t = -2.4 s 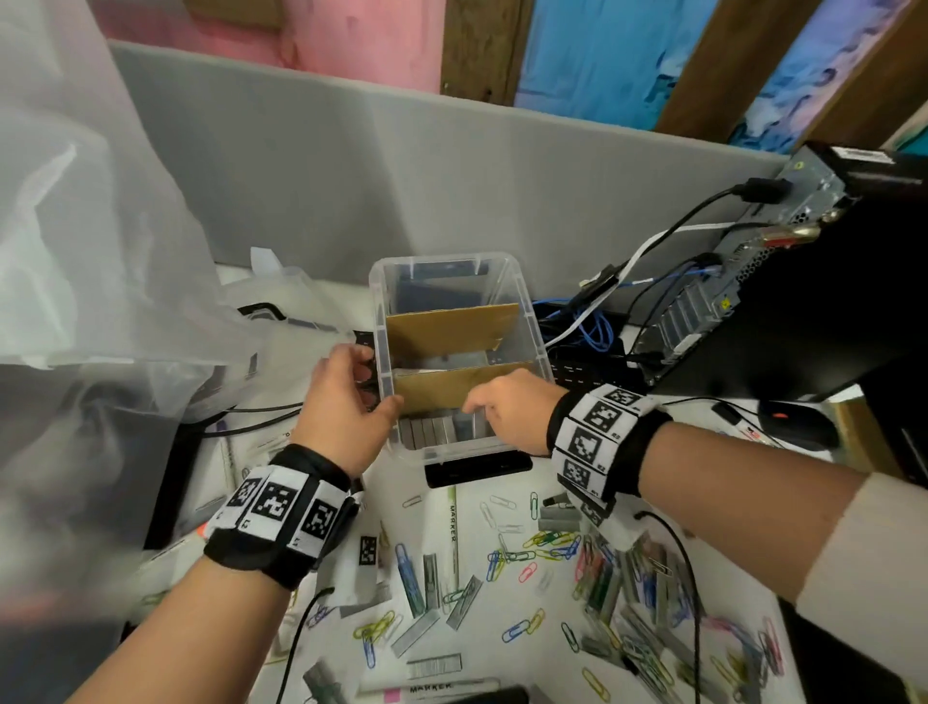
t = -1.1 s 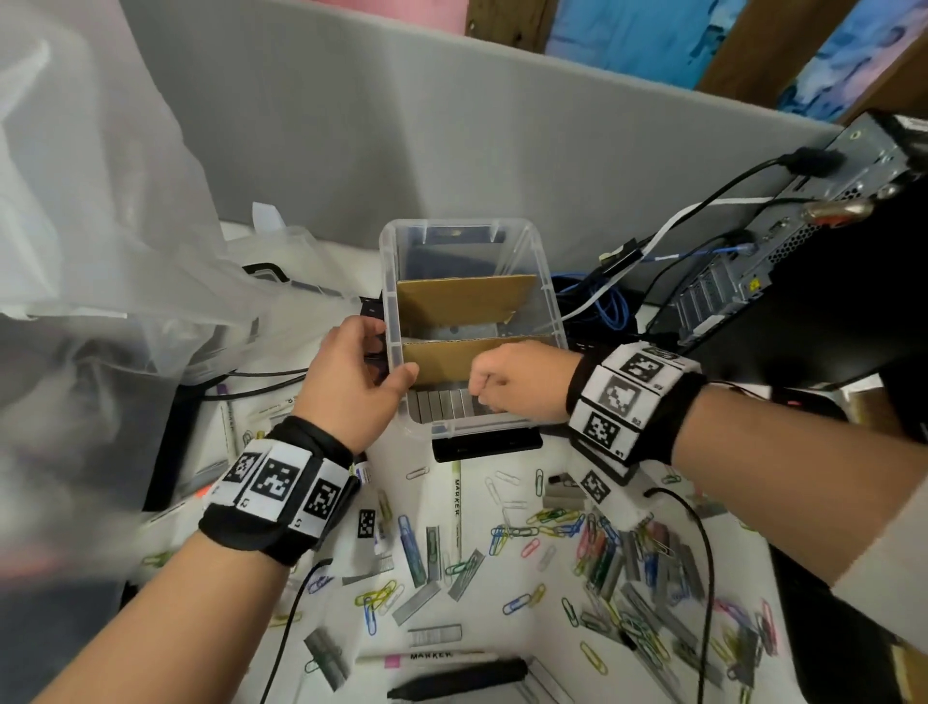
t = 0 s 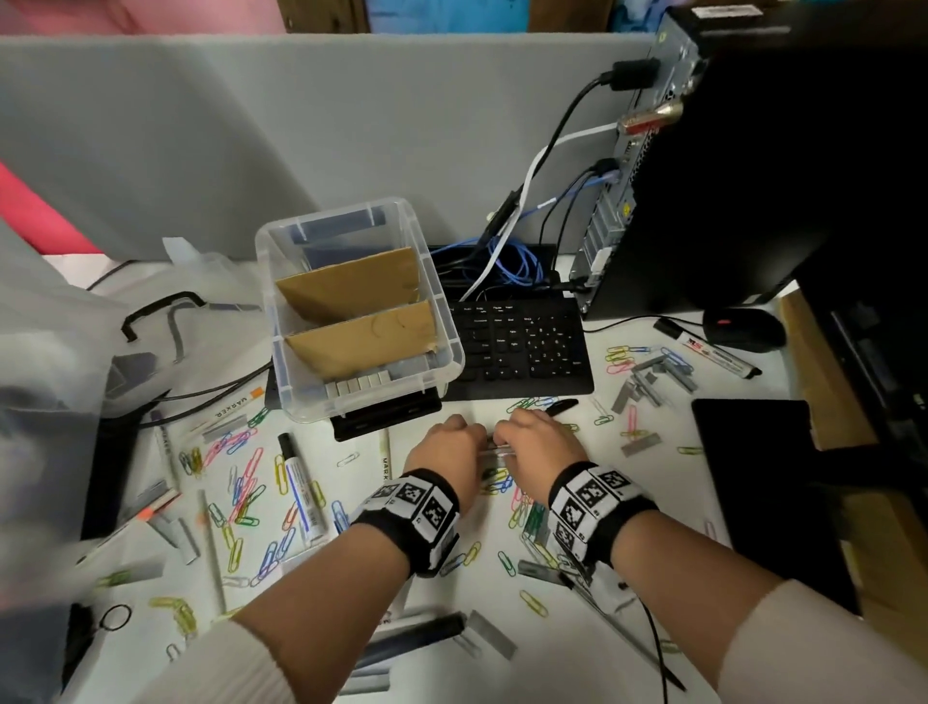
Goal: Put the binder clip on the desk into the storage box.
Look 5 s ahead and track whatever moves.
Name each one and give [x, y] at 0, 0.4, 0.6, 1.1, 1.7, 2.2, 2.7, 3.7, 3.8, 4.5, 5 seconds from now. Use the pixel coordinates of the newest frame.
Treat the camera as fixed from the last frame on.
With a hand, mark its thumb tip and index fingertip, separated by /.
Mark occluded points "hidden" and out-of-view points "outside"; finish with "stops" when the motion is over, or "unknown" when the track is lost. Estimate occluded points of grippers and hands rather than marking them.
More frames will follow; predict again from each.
silver staple strip: [497, 447] [498, 438] [520, 424] [547, 408] [542, 398] [526, 398] [505, 396] [461, 381] [445, 372] hidden hidden
silver staple strip: hidden hidden hidden [520, 423] [521, 410] [519, 406] [502, 402] [459, 387] [444, 377] hidden hidden
left hand: [475, 460]/[483, 442] [486, 450]/[484, 428] [504, 457]/[494, 440] [506, 430]/[505, 428] [516, 428]/[513, 422] [519, 424]/[520, 416] [503, 417]/[506, 407] [456, 391]/[455, 376] [443, 383]/[436, 365] [289, 350]/[266, 300] [296, 354]/[269, 295]
right hand: [510, 448]/[495, 441] [515, 444]/[508, 445] [532, 430]/[525, 427] [548, 420]/[550, 417] [540, 402]/[530, 376] [534, 396]/[525, 376] [512, 398]/[507, 384] [448, 426]/[455, 352] [444, 415]/[441, 339] [397, 347]/[372, 355] [395, 377]/[399, 376]

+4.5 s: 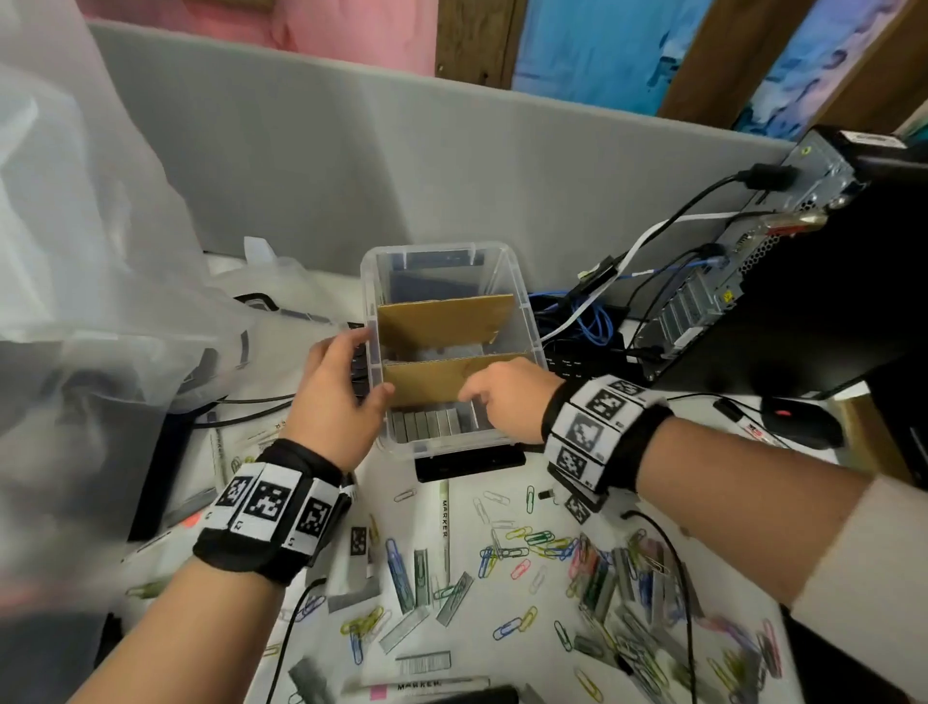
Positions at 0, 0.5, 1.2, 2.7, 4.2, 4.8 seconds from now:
silver staple strip: [422, 576] [422, 576] [422, 576] [446, 525] [554, 471] [570, 480]
silver staple strip: [455, 598] [455, 598] [455, 598] [495, 576] [584, 493] [578, 474]
left hand: [386, 380]/[372, 326] [391, 384]/[375, 320] [390, 382]/[375, 320] [441, 526]/[451, 517] [522, 464]/[520, 458] [542, 488]/[557, 471]
right hand: [493, 395]/[459, 396] [469, 419]/[468, 417] [468, 409]/[469, 412] [517, 569]/[515, 561] [605, 509]/[621, 494] [605, 482]/[607, 465]

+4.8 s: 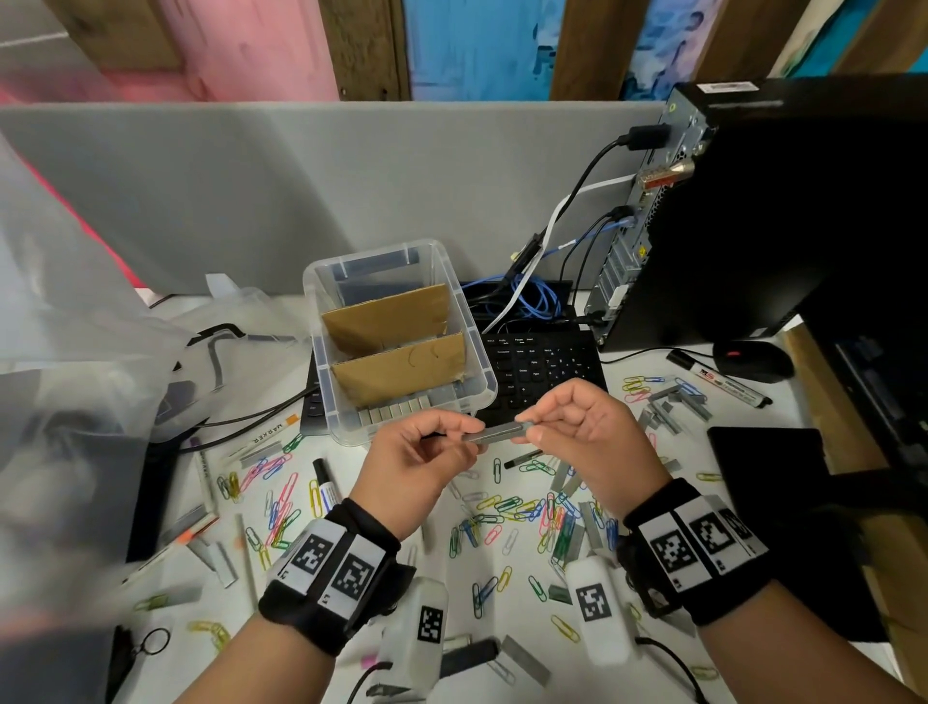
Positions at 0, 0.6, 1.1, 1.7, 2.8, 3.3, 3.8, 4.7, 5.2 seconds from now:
clear plastic storage box with cardboard dividers: [396, 341] [396, 341] [396, 341] [396, 341] [391, 341] [394, 340] [394, 340] [415, 351] [424, 348]
silver staple strip: [490, 434] [498, 436] [495, 420] [457, 407] hidden hidden hidden hidden hidden
silver staple strip: [506, 430] [507, 429] [498, 416] [459, 403] hidden hidden hidden hidden hidden
left hand: [473, 447]/[482, 429] [494, 453]/[504, 429] [492, 438]/[491, 423] [462, 428]/[454, 411] [343, 378]/[333, 340] [352, 378]/[338, 339] [350, 377]/[338, 341] [404, 405]/[382, 385] [324, 334]/[316, 325]
right hand: [532, 434]/[533, 418] [523, 428]/[524, 416] [502, 431]/[495, 398] [461, 444]/[449, 377] [427, 401]/[420, 410] unknown

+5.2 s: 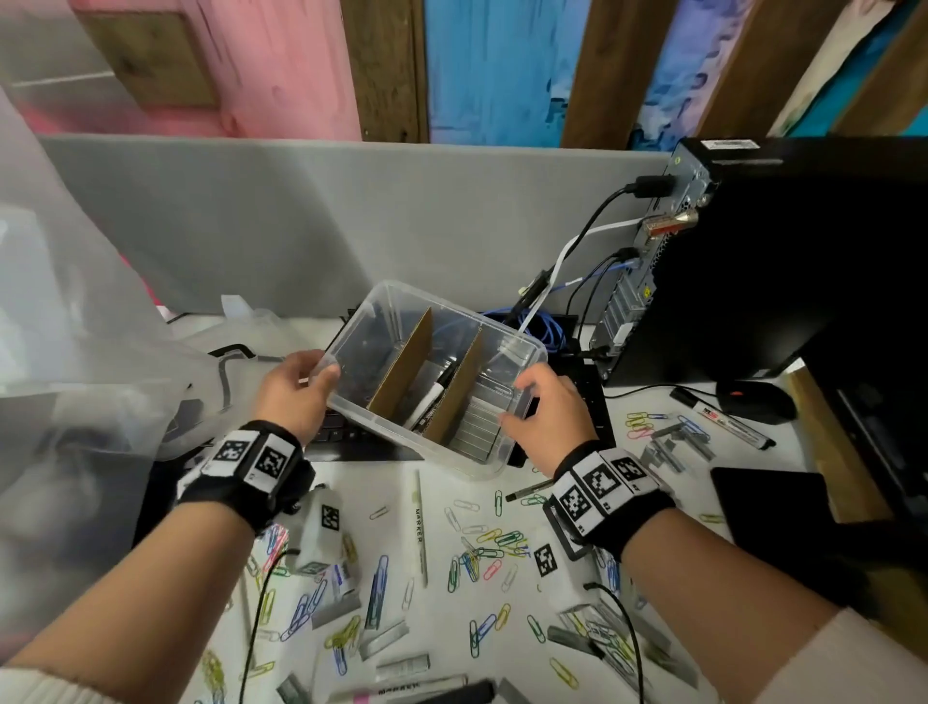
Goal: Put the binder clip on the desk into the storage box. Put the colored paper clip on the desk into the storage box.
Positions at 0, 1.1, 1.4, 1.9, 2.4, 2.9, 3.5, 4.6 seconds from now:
clear plastic storage box with cardboard dividers: [431, 377] [409, 373] [410, 374] [407, 373] stops
left hand: [335, 362]/[327, 352] [320, 396]/[311, 389] [318, 390]/[307, 390] [391, 505]/[397, 488] [408, 515]/[403, 447] [412, 513]/[404, 454] [395, 511]/[391, 451] [327, 457]/[311, 455]
right hand: [502, 413]/[515, 387] [496, 373]/[496, 357] [496, 376]/[506, 354] [567, 455]/[561, 452] [533, 496]/[529, 465] [511, 507]/[509, 478] [481, 495]/[478, 470] [487, 393]/[509, 380]

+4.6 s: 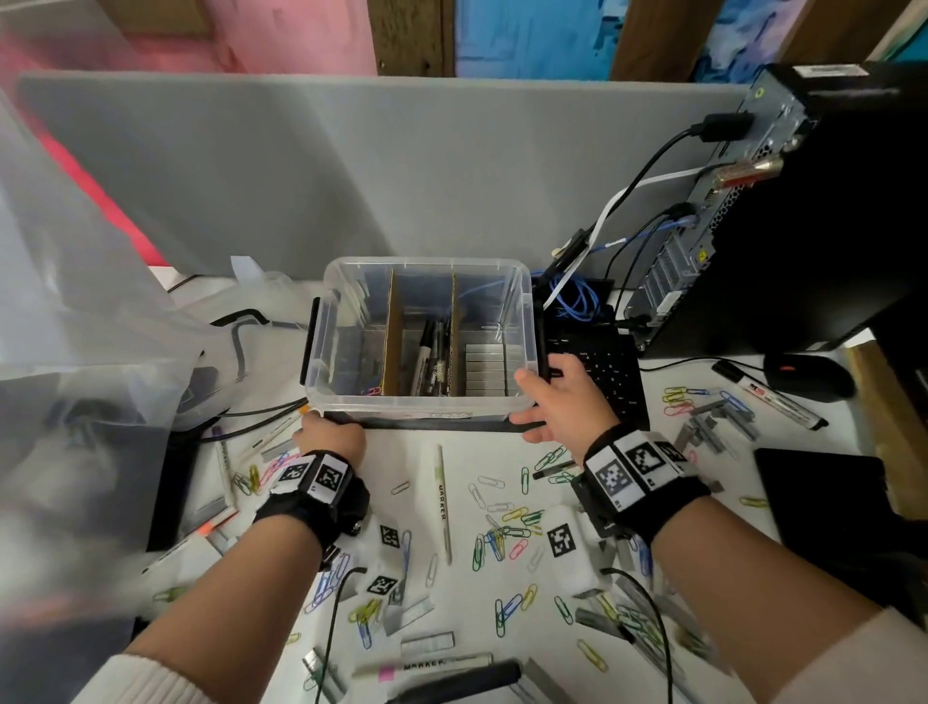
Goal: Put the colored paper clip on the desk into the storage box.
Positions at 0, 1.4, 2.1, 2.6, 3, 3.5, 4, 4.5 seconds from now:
clear plastic storage box with cardboard dividers: [423, 341] [421, 320] [420, 322] [433, 329] [436, 340] stops
yellow paper clip: hidden [420, 422] [413, 457] [415, 470] stops
left hand: [346, 429]/[329, 426] [372, 400]/[358, 368] [375, 404]/[359, 370] [391, 401]/[370, 386] [405, 408]/[380, 402] [415, 458]/[388, 431] [510, 544]/[508, 507] [477, 520]/[497, 524]
right hand: [517, 367]/[540, 353] [523, 405]/[525, 432] [420, 483]/[413, 444] [562, 350]/[541, 366] [540, 374]/[541, 384] [589, 416]/[582, 424] [551, 516]/[534, 500] [559, 512]/[546, 520]

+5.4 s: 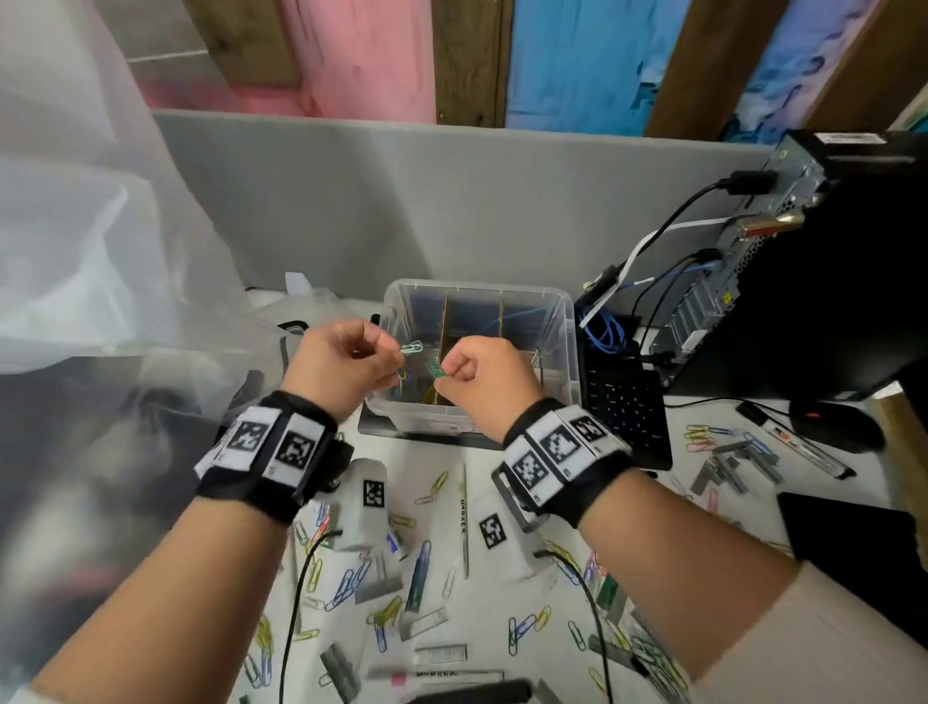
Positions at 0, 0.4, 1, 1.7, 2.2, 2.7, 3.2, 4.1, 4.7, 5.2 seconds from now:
green and pink paper clips: hidden hidden hidden hidden hidden [317, 512] [302, 521] [344, 520] [336, 431] [408, 359]
small colored paper clip: hidden hidden hidden hidden hidden hidden hidden [348, 526] [372, 390] [418, 372]
left hand: [396, 358]/[394, 358] [392, 352]/[397, 358] [348, 534]/[336, 500] [343, 502]/[343, 483] [321, 510]/[330, 502] [302, 502]/[314, 502] [293, 505]/[306, 501] [331, 522]/[336, 507] [327, 444]/[322, 427] [403, 351]/[406, 341]
right hand: [438, 379]/[438, 376] [440, 368]/[428, 370] [409, 559]/[421, 536] [438, 516]/[439, 503] [363, 549]/[345, 533] [374, 537]/[362, 532] [341, 545]/[326, 546] [375, 527]/[350, 518] [375, 396]/[375, 389] [434, 363]/[416, 364]

